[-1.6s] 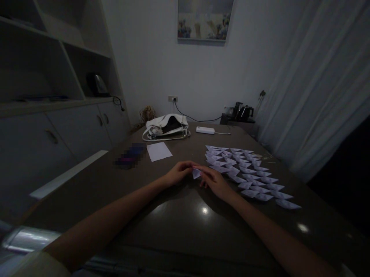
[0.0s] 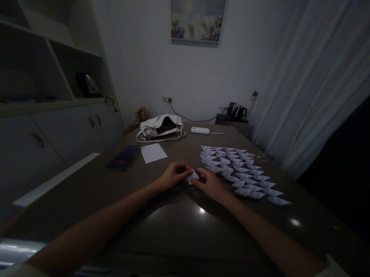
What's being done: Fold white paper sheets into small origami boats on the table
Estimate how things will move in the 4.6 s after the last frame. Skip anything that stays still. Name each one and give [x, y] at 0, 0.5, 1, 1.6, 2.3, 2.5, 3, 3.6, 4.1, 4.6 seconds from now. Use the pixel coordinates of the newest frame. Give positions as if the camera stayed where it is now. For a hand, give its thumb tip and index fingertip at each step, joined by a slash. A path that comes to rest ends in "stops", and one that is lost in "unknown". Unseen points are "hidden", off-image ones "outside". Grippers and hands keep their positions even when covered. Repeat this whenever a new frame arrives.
left hand: [194, 172]/[192, 174] [195, 174]/[192, 177] [194, 171]/[192, 176] [195, 173]/[190, 185] [196, 173]/[190, 187] [195, 171]/[187, 184] [194, 172]/[191, 178] [193, 176]/[192, 176] [194, 174]/[193, 174] [194, 171]/[191, 172]
right hand: [191, 180]/[192, 178] [190, 183]/[192, 190] [191, 181]/[193, 189] [189, 186]/[191, 192] [196, 173]/[197, 187] [194, 174]/[193, 185] [192, 179]/[194, 185] [196, 176]/[195, 177] [197, 174]/[195, 175] [197, 172]/[198, 174]

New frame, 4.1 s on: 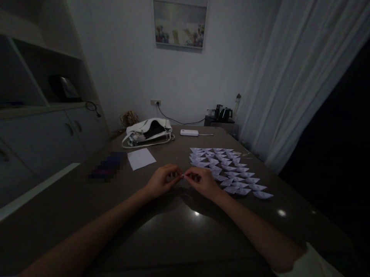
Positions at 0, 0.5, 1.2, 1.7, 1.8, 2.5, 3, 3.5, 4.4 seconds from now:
folded white paper boat: [183, 176] [183, 176] [184, 170] [184, 163] [184, 163] [179, 175] [181, 173] [182, 174] [185, 173]
left hand: [183, 177]/[182, 177] [182, 174]/[180, 176] [177, 167]/[175, 168] [173, 162]/[171, 164] [173, 162]/[171, 164] [182, 182]/[184, 170] [183, 178]/[184, 173] [185, 179]/[183, 177] [186, 180]/[183, 184]
right hand: [185, 178]/[184, 178] [186, 175]/[186, 177] [191, 168]/[192, 168] [196, 162]/[198, 164] [196, 161]/[199, 163] [188, 171]/[190, 171] [185, 174]/[186, 171] [185, 173]/[189, 180] [186, 172]/[188, 190]

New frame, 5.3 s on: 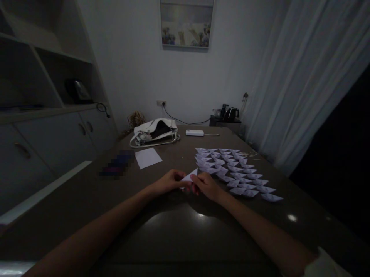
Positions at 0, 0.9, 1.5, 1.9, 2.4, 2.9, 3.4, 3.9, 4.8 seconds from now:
folded white paper boat: [190, 177] [192, 177] [195, 173] [198, 175] [192, 176] [191, 176] [191, 176] [185, 175] [187, 176]
left hand: [192, 184]/[189, 187] [193, 178]/[189, 186] [189, 173]/[187, 183] [191, 176]/[186, 188] [192, 184]/[189, 190] [193, 182]/[188, 188] [193, 185]/[189, 191] [189, 172]/[187, 185] [188, 172]/[189, 185]
right hand: [190, 174]/[193, 191] [197, 165]/[199, 182] [203, 163]/[199, 180] [194, 171]/[195, 183] [191, 174]/[195, 185] [192, 172]/[194, 186] [192, 173]/[195, 183] [189, 178]/[191, 181] [189, 177]/[188, 176]

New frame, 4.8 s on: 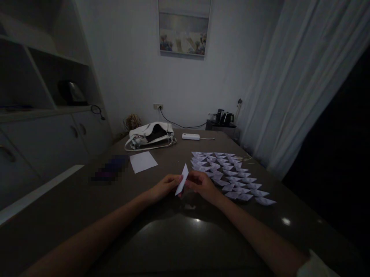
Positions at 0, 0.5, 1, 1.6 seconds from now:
left hand: [183, 176]/[184, 189] [185, 177]/[184, 191] [188, 181]/[184, 194] [185, 177]/[185, 175]

